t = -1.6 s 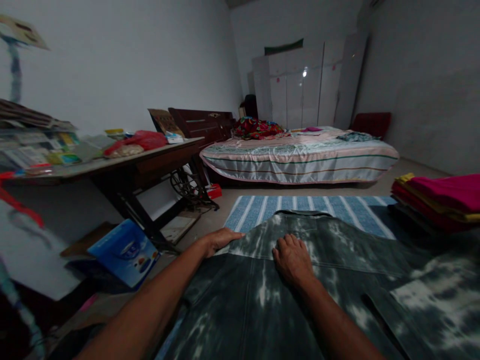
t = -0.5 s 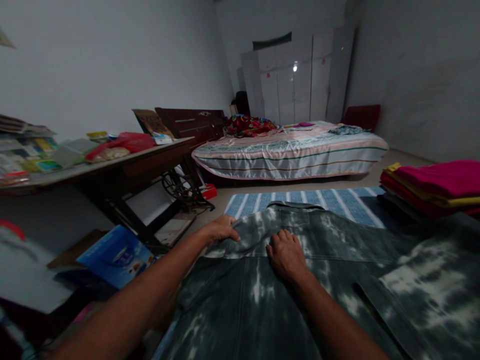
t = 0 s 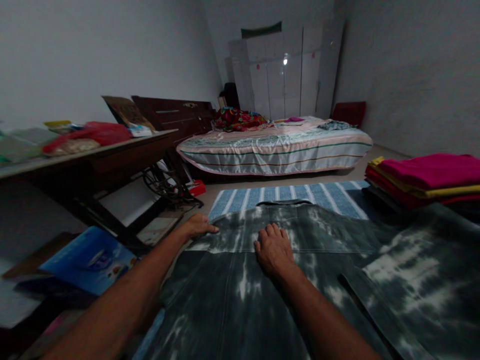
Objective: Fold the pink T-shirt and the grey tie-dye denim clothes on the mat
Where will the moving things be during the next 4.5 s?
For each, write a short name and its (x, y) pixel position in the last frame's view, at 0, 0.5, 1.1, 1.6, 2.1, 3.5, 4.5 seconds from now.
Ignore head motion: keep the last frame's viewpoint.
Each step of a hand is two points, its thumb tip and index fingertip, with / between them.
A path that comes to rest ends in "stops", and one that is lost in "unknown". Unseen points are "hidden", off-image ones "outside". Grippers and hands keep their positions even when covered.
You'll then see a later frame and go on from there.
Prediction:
left hand: (219, 233)/(211, 232) (211, 228)/(209, 228) (209, 230)/(202, 240) (207, 234)/(206, 236) (220, 224)/(221, 226) (254, 211)/(251, 215) (255, 211)/(253, 213)

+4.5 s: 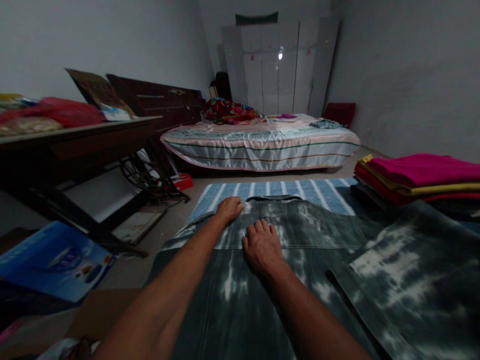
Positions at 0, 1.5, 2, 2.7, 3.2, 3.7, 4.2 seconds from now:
grey tie-dye denim jacket: (251, 290) (255, 291) (253, 292) (250, 289) (249, 290) (250, 289) (285, 291)
left hand: (244, 206)/(241, 208) (202, 228)/(194, 227) (230, 242)/(227, 228) (222, 233)/(217, 224) (220, 238)/(213, 229) (227, 248)/(217, 237) (291, 227)/(287, 222)
right hand: (244, 237)/(249, 233) (245, 239)/(249, 235) (245, 238)/(250, 233) (245, 237)/(249, 231) (244, 235)/(249, 230) (243, 235)/(248, 229) (301, 211)/(298, 214)

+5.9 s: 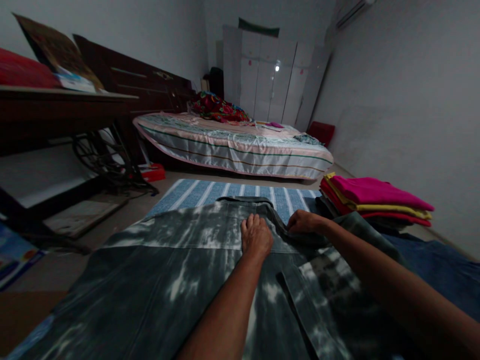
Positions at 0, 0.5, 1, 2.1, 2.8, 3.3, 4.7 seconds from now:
grey tie-dye denim jacket: (214, 286) (213, 287) (214, 287) (215, 290) (216, 286) (215, 278) (236, 274)
left hand: (266, 228)/(264, 222) (267, 228)/(265, 223) (276, 231)/(269, 220) stops
right hand: (293, 233)/(289, 233) (298, 226)/(294, 228) (293, 222)/(293, 226) (297, 220)/(303, 223) (297, 224)/(296, 224) (376, 251)/(380, 242) (261, 310)/(265, 300)

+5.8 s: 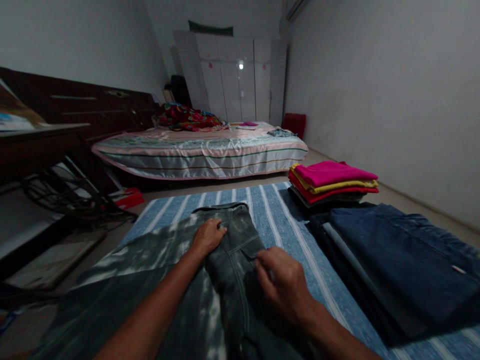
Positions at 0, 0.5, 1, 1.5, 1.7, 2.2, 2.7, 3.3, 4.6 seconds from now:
grey tie-dye denim jacket: (203, 290) (205, 289) (207, 292) (204, 301) (201, 300) (200, 299) (200, 300) (198, 298) (189, 286)
left hand: (225, 228)/(224, 226) (219, 230)/(218, 226) (215, 231)/(216, 231) (246, 245)/(233, 231) (239, 249)/(232, 232) (236, 254)/(238, 240) (230, 253)/(223, 237) (226, 252)/(218, 239) (219, 202)/(215, 198)
right hand: (259, 269)/(255, 269) (257, 259)/(260, 249) (259, 254)/(261, 251) (234, 305)/(239, 262) (230, 310)/(234, 268) (234, 280)/(235, 260) (232, 280)/(237, 252) (241, 263)/(238, 277) (213, 217)/(213, 214)

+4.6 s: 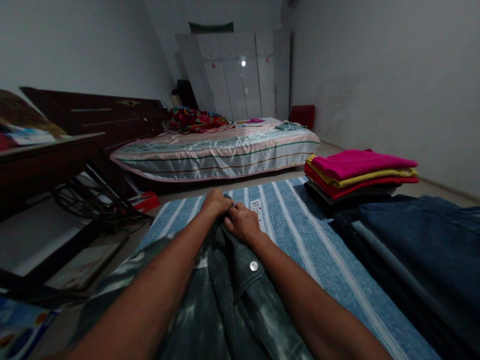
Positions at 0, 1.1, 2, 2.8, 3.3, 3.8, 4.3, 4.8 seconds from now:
grey tie-dye denim jacket: (206, 292) (206, 293) (212, 295) (212, 309) (215, 329) (234, 329) (241, 321) (247, 329)
left hand: (231, 201)/(227, 197) (226, 197)/(226, 198) (235, 190)/(235, 193) (224, 241)/(222, 241) (238, 244)/(235, 241) (292, 209)/(288, 201) (275, 239)/(274, 228) (277, 228)/(277, 214)

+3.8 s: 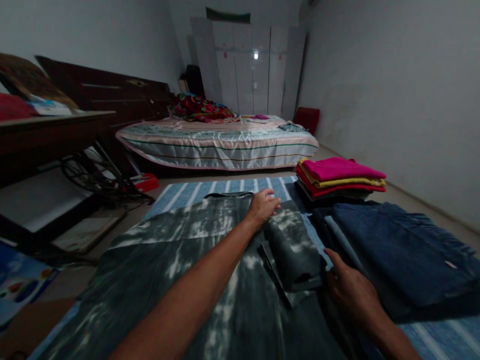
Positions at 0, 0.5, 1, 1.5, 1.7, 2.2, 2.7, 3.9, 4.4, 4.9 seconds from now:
grey tie-dye denim jacket: (217, 282) (224, 280) (228, 286) (219, 276) (215, 269) (212, 270) (212, 271) hidden (209, 267) (213, 262)
left hand: (277, 200)/(275, 194) (260, 224)/(260, 216) (264, 216)/(266, 206) (262, 217)/(265, 208) (260, 216)/(264, 210) (260, 215)/(262, 213) (262, 218)/(265, 211) (265, 218)/(266, 209) (265, 217)/(269, 210) (263, 214)/(267, 204)
right hand: (333, 271)/(324, 250) (285, 295)/(285, 263) (293, 293)/(289, 257) (290, 267)/(287, 253) (269, 206)/(271, 204) (262, 202)/(263, 203) (262, 203)/(266, 204) unknown

